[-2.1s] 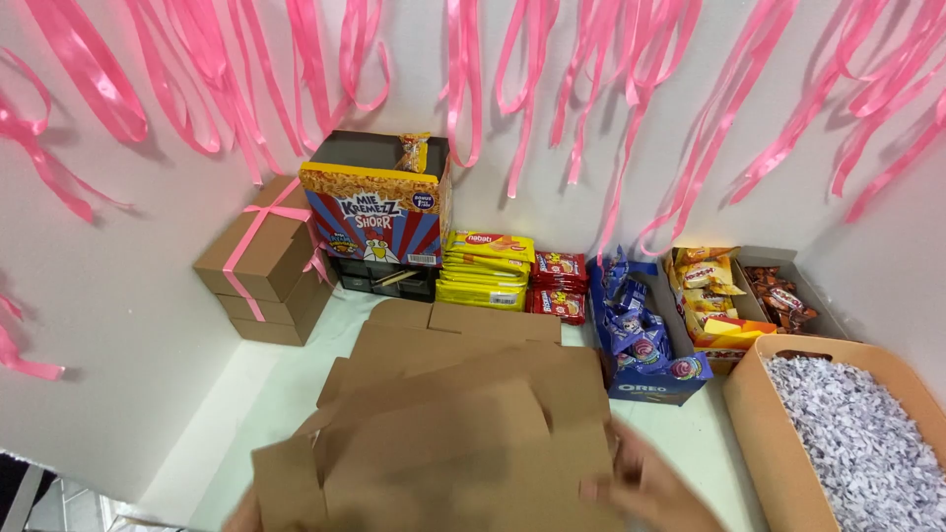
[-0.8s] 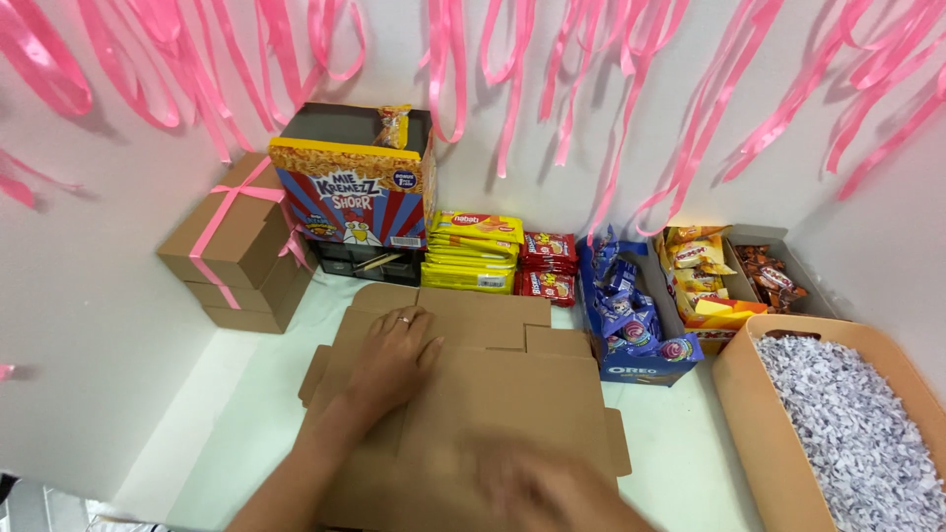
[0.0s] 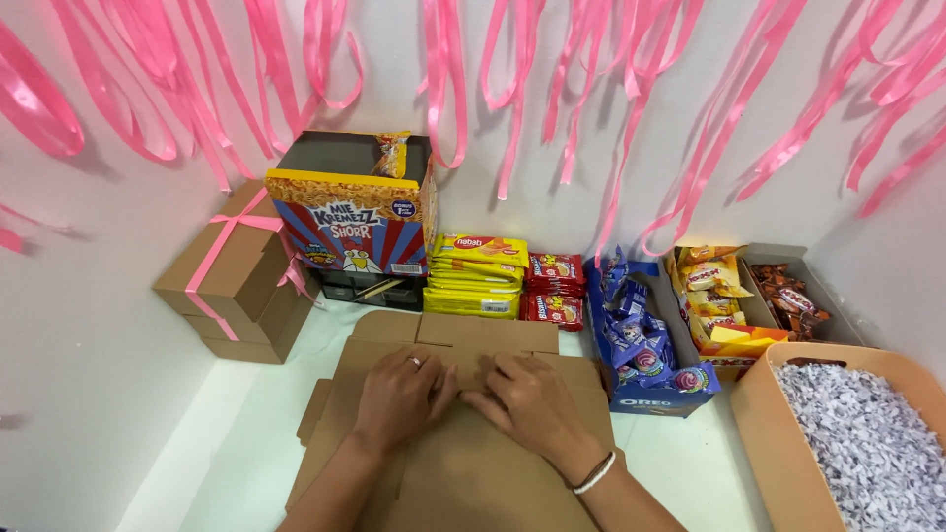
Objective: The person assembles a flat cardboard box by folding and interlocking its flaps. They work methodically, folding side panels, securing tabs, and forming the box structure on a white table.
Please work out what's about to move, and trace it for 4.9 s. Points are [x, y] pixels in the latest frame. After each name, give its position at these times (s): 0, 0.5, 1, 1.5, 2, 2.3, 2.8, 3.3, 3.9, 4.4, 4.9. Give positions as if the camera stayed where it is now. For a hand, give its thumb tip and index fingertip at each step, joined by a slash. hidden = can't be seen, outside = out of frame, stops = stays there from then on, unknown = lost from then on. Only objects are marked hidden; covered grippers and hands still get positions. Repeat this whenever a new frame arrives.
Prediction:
flat brown cardboard box blank: [458, 465] [460, 473] [458, 466] [460, 417] [459, 492] [459, 478] [456, 499] stops
left hand: [449, 367]/[430, 386] [441, 380]/[431, 395] [440, 381]/[430, 401] [443, 370]/[435, 385] [439, 386]/[430, 389] [444, 376]/[432, 385] [470, 456]/[463, 412] outside outside outside outside
right hand: [464, 394]/[492, 392] [475, 406]/[463, 394] [467, 407]/[459, 389] [463, 404]/[462, 381] [459, 423]/[461, 393] [460, 418]/[460, 386] [471, 420]/[464, 394] stops

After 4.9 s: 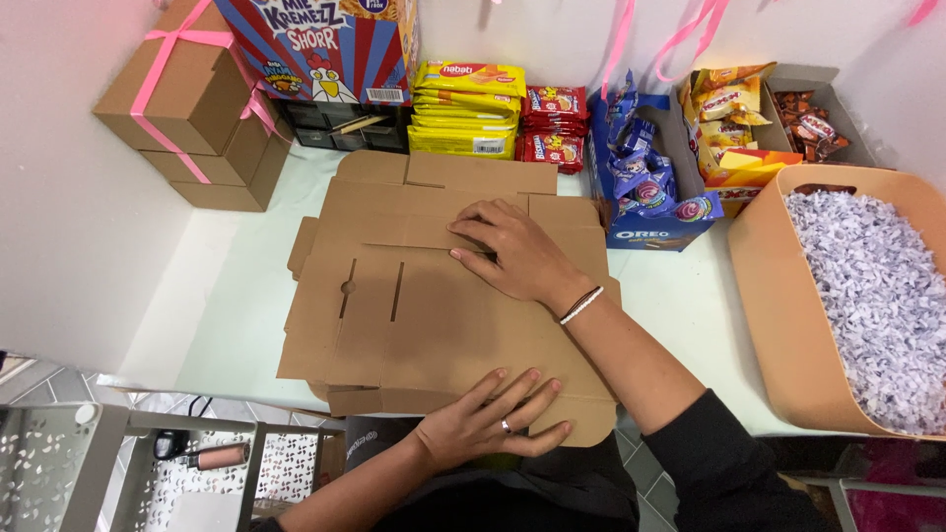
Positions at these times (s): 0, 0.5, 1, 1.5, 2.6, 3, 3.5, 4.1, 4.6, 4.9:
flat brown cardboard box blank: [449, 318] [449, 319] [450, 319] [448, 317] [447, 307] [452, 273] [446, 257] [446, 272] stops
left hand: [546, 419]/[569, 425] [547, 420]/[568, 425] [546, 420]/[568, 426] [547, 417]/[568, 425] [478, 341]/[492, 327] [489, 186]/[455, 198] [457, 204]/[421, 197] [457, 193]/[431, 199] [369, 192]/[393, 170] [412, 205]/[415, 205]
right hand: [453, 254]/[448, 233] [453, 252]/[448, 232] [453, 253]/[448, 232] [452, 251]/[447, 231] [448, 256]/[447, 235] [491, 205]/[486, 188] [497, 181]/[476, 175] [467, 202]/[473, 209] [473, 192]/[460, 183] [475, 180]/[460, 192]

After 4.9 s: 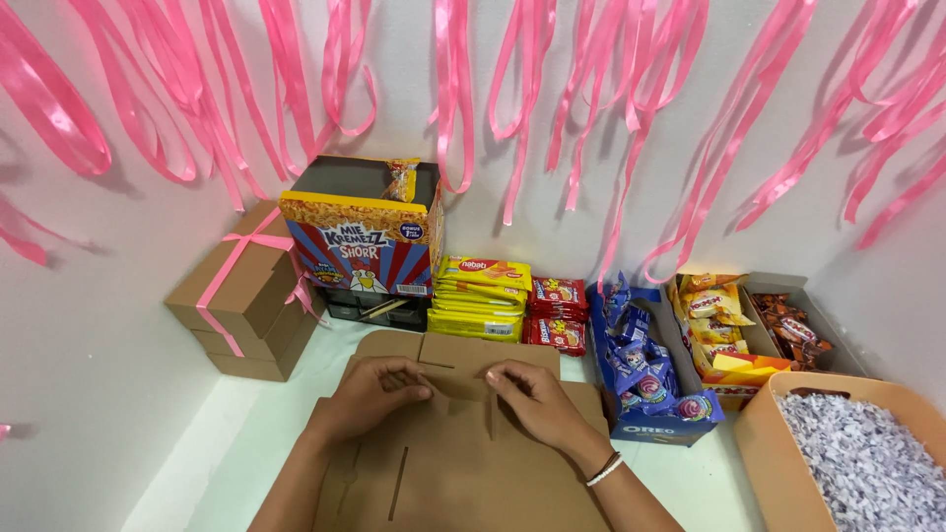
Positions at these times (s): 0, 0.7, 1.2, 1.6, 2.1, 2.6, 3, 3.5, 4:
flat brown cardboard box blank: [458, 465] [459, 435] [460, 436] [461, 446] [461, 442] [464, 436] [464, 436] [459, 437] [457, 442]
left hand: [429, 390]/[432, 390] [445, 341]/[433, 351] [447, 350]/[443, 345] [446, 351]/[441, 355] [451, 378]/[439, 327] [420, 339]/[406, 297] [432, 332]/[421, 297] [407, 334]/[418, 319] [435, 330]/[428, 342]
right hand: [490, 373]/[476, 380] [467, 366]/[482, 331] [501, 353]/[488, 334] [490, 360]/[496, 374] [478, 385]/[491, 323] [514, 341]/[502, 327] [513, 336]/[504, 309] [465, 367]/[476, 344] [462, 366]/[483, 388]

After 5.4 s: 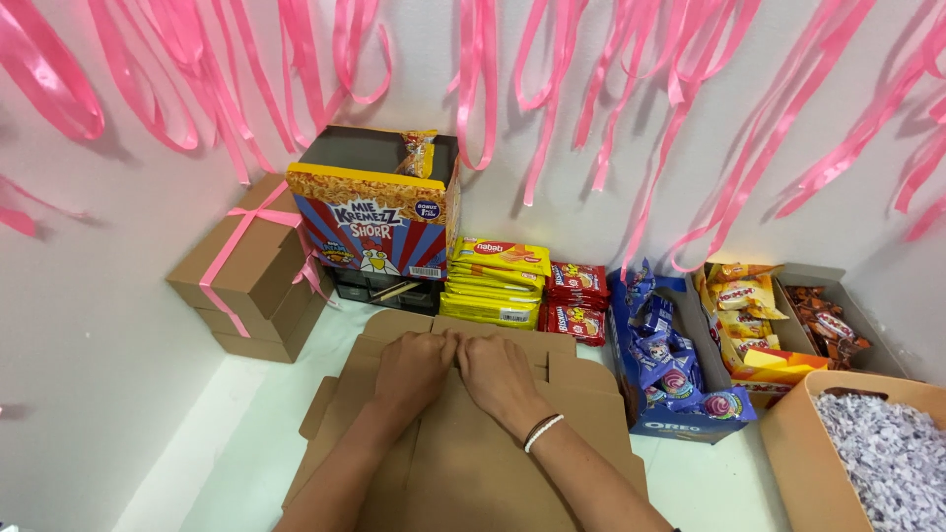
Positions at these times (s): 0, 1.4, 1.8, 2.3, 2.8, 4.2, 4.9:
flat brown cardboard box blank: [466, 451] [457, 449] [443, 457] [446, 458] [439, 464] [443, 465] [445, 476]
left hand: [446, 333]/[439, 368] [454, 316]/[428, 352] [503, 366]/[504, 354] [527, 377]/[517, 391] [541, 397]/[526, 405] [536, 422]/[548, 391] [557, 418]/[546, 380]
right hand: [460, 334]/[471, 373] [513, 330]/[513, 339] [533, 398]/[545, 342] [529, 412]/[548, 398] [527, 436]/[545, 397] [531, 447]/[548, 391] outside

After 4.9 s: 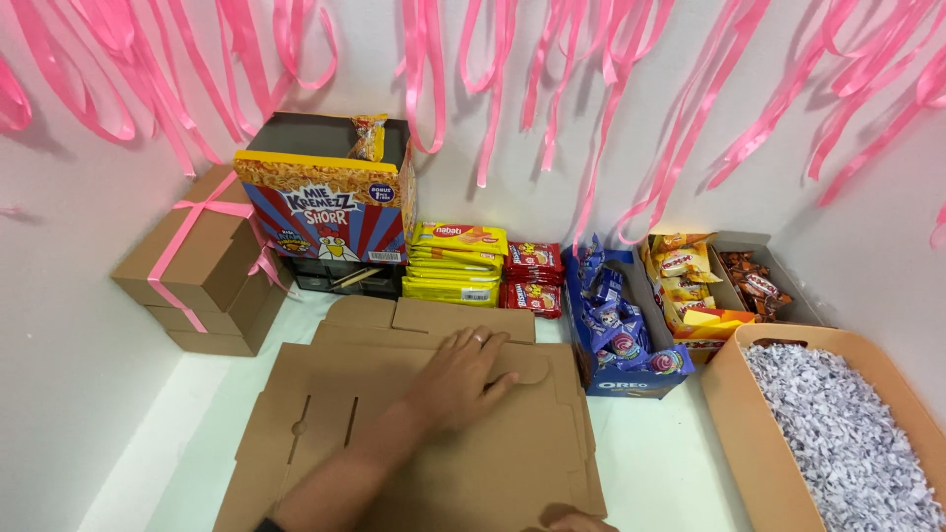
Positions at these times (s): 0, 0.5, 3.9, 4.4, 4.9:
flat brown cardboard box blank: [414, 443] [441, 433] [437, 445] [439, 432] [439, 431]
left hand: [515, 378]/[505, 346] [473, 321]/[454, 324] [411, 451]/[387, 469] [477, 391]/[472, 363] [475, 403]/[451, 383]
right hand: [532, 512]/[549, 483] [568, 520]/[575, 494] [468, 373]/[485, 334] [493, 389]/[483, 375] [469, 424]/[478, 380]

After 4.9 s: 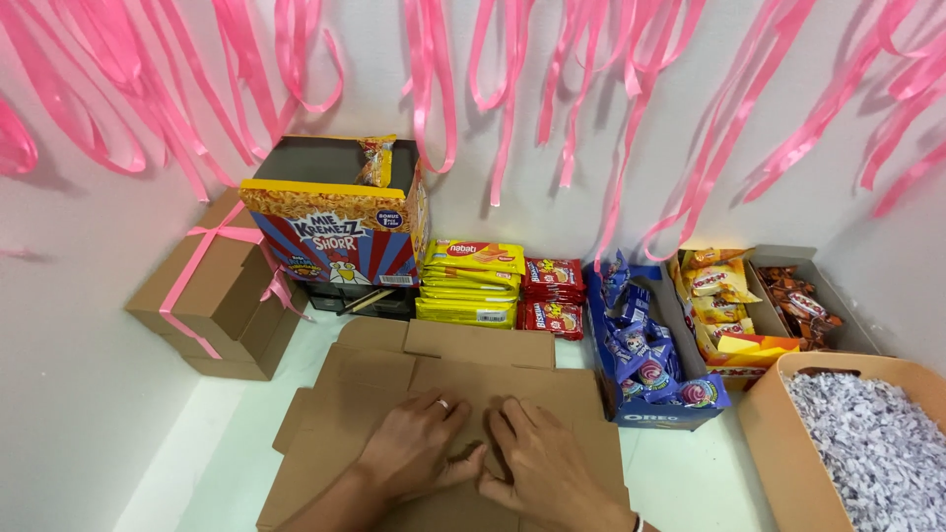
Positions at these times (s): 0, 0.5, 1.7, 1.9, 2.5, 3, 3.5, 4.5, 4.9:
flat brown cardboard box blank: [448, 476] [444, 474] [452, 448] [448, 448] [450, 461] [447, 494] [447, 503] stops
left hand: [486, 445]/[462, 422] [473, 430]/[466, 428] [480, 429]/[484, 412] [476, 430]/[481, 411] [477, 428]/[482, 417] [473, 429]/[479, 420] [475, 428]/[479, 417] [476, 452]/[478, 412] [454, 410]/[449, 374]
right hand: [481, 467]/[491, 419] [481, 462]/[484, 413] [486, 464]/[487, 408] [474, 462]/[478, 411] [479, 467]/[483, 421] [480, 469]/[490, 436] [479, 469]/[489, 431] [482, 469]/[490, 417] [509, 410]/[511, 397]

